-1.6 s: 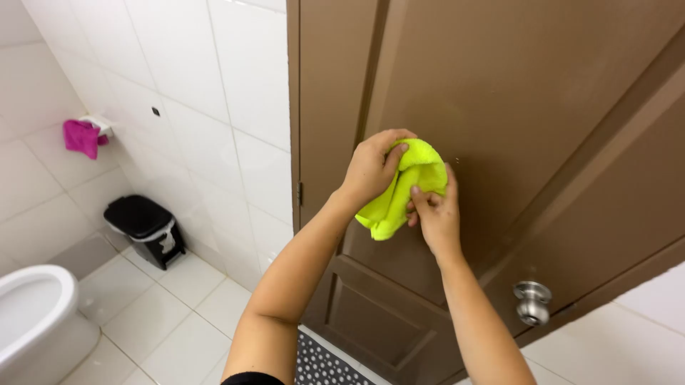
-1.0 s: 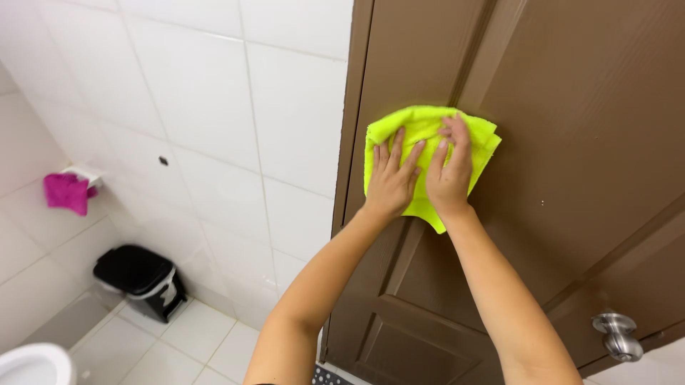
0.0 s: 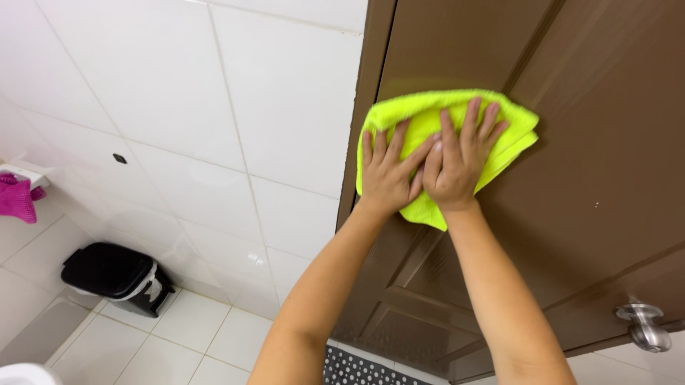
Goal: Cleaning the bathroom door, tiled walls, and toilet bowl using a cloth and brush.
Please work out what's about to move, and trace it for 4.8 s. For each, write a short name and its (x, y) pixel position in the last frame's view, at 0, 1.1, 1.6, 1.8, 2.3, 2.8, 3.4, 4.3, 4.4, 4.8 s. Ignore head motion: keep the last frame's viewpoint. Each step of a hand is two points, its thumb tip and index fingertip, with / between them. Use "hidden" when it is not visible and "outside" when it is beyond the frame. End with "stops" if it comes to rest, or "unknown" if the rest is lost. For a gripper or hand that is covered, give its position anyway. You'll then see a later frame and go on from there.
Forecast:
neon yellow cloth: (439, 144) (447, 244) (572, 214) (649, 160) (684, 9) outside outside (525, 304) (524, 305) (510, 311)
left hand: (426, 161)/(434, 135) (448, 260)/(450, 233) (577, 232)/(591, 194) (654, 179)/outside outside outside outside (532, 330)/(539, 305) (528, 331)/(531, 304) (511, 330)/(499, 299)
right hand: (440, 142)/(442, 110) (453, 250)/(462, 225) (584, 208)/(611, 173) (679, 150)/outside outside outside outside (535, 322)/(546, 298) (532, 325)/(543, 298) (525, 335)/(530, 304)

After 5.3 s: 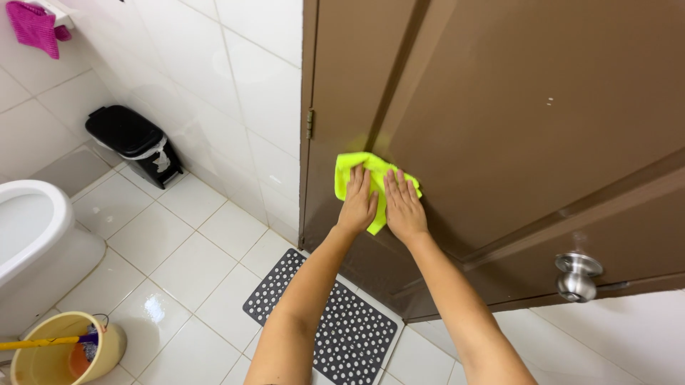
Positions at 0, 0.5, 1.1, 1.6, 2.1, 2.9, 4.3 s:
neon yellow cloth: (375, 186) (365, 163) (360, 175) (475, 174) (598, 170) (477, 254) (367, 204)
left hand: (376, 194)/(367, 168) (366, 168)/(360, 148) (367, 174)/(350, 154) (487, 190)/(474, 158) (640, 205)/(658, 164) (481, 276)/(484, 255) (360, 215)/(351, 201)
right hand: (389, 199)/(388, 176) (369, 185)/(375, 161) (378, 186)/(370, 162) (492, 196)/(502, 165) (621, 203)/(683, 173) (477, 274)/(507, 265) (365, 219)/(358, 202)

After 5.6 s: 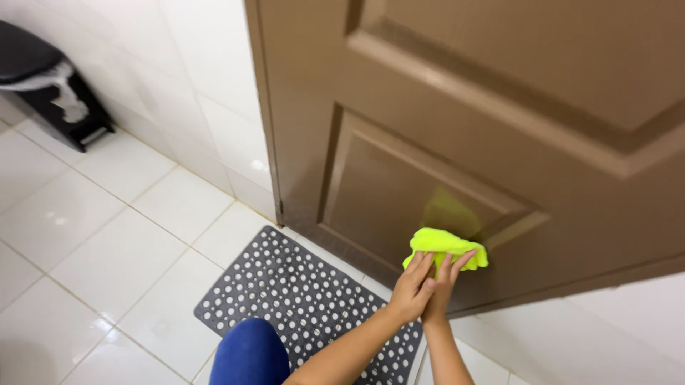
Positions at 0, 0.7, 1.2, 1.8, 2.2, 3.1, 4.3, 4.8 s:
neon yellow cloth: (444, 250) (298, 256) (248, 250) (231, 148) (237, 90) outside (248, 23) (250, 68)
left hand: (436, 281)/(431, 252) (293, 242)/(288, 220) (231, 216)/(229, 195) (202, 111)/(202, 97) (202, 34)/(196, 13) outside (220, 11)/outside (212, 29)/(233, 24)
right hand: (442, 263)/(465, 246) (323, 241)/(343, 219) (273, 225)/(279, 214) (263, 148)/(268, 146) (278, 100)/(283, 86) outside (257, 63)/(258, 27) (250, 93)/(258, 55)

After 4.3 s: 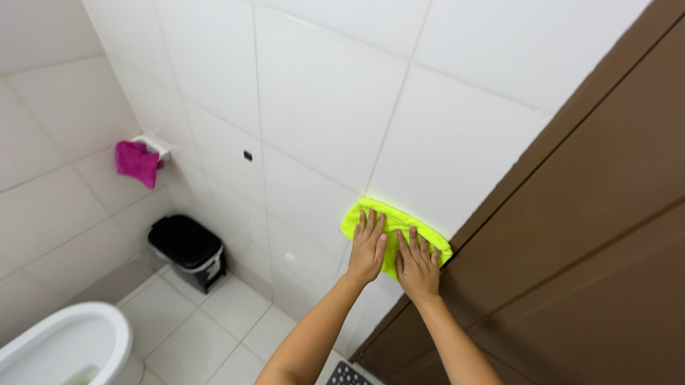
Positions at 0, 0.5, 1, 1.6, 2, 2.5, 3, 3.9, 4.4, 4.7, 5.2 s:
neon yellow cloth: (395, 235) (401, 268) (372, 243) (347, 276) (359, 288) (362, 287) (348, 229) (301, 196) (266, 161) (291, 136) (280, 67)
left hand: (384, 237)/(382, 215) (383, 253)/(380, 234) (344, 242)/(354, 232) (328, 248)/(351, 263) (347, 260)/(368, 284) (353, 260)/(378, 278) (295, 233)/(336, 208) (269, 187)/(285, 165) (276, 169)/(283, 143) (305, 153)/(330, 130) (238, 49)/(274, 27)
right hand: (397, 257)/(398, 233) (399, 283)/(403, 255) (370, 244)/(368, 220) (357, 301)/(358, 278) (369, 309)/(378, 299) (398, 295)/(390, 294) (379, 213)/(370, 212) (307, 174)/(308, 164) (281, 166)/(284, 153) (291, 156)/(309, 136) (297, 83)/(297, 53)

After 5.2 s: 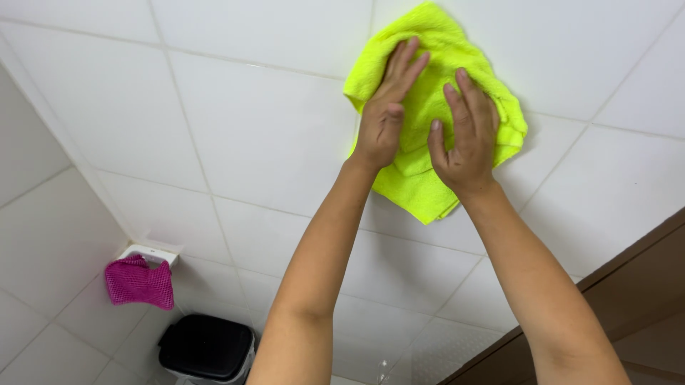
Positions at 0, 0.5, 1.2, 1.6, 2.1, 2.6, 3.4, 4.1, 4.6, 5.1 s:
neon yellow cloth: (431, 112) (406, 200) (392, 284) (423, 298) (480, 384) outside (428, 334) (474, 268) (453, 231) (380, 264)
left hand: (396, 106)/(423, 59) (372, 215)/(389, 175) (380, 289)/(379, 269) (399, 288)/(391, 295) (499, 333)/(491, 312) (498, 354)/(491, 353) (401, 311)/(398, 315) (420, 250)/(422, 250) (435, 239)/(437, 210) (371, 280)/(357, 246)
right hand: (434, 123)/(446, 86) (411, 195)/(411, 177) (408, 290)/(411, 283) (436, 285)/(437, 303) (486, 333)/(473, 330) (485, 342)/(472, 334) (465, 309)/(458, 308) (518, 253)/(522, 245) (443, 238)/(460, 212) (371, 270)/(374, 249)

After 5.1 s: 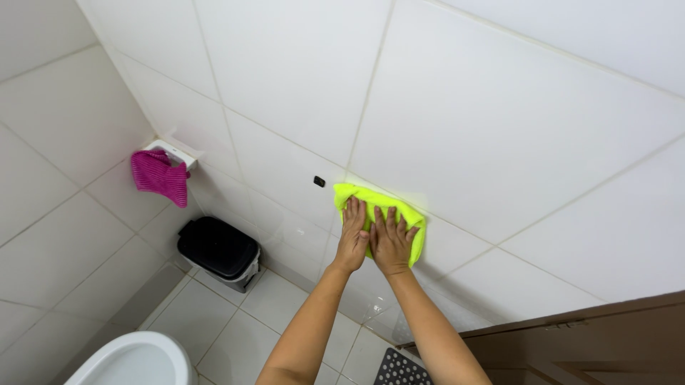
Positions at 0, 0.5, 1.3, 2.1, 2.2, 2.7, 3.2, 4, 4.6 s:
neon yellow cloth: (380, 221) (383, 230) (400, 269) (350, 263) (342, 252) (344, 216) (382, 143) outside outside
left hand: (366, 231)/(362, 199) (384, 243)/(369, 213) (394, 278)/(392, 261) (339, 260)/(334, 251) (334, 251)/(328, 241) (364, 234)/(354, 209) (378, 159)/(381, 128) outside outside
right hand: (371, 227)/(379, 207) (383, 249)/(387, 227) (404, 294)/(409, 272) (364, 294)/(355, 271) (358, 284)/(349, 261) (342, 248)/(352, 224) (386, 157)/(408, 132) outside outside

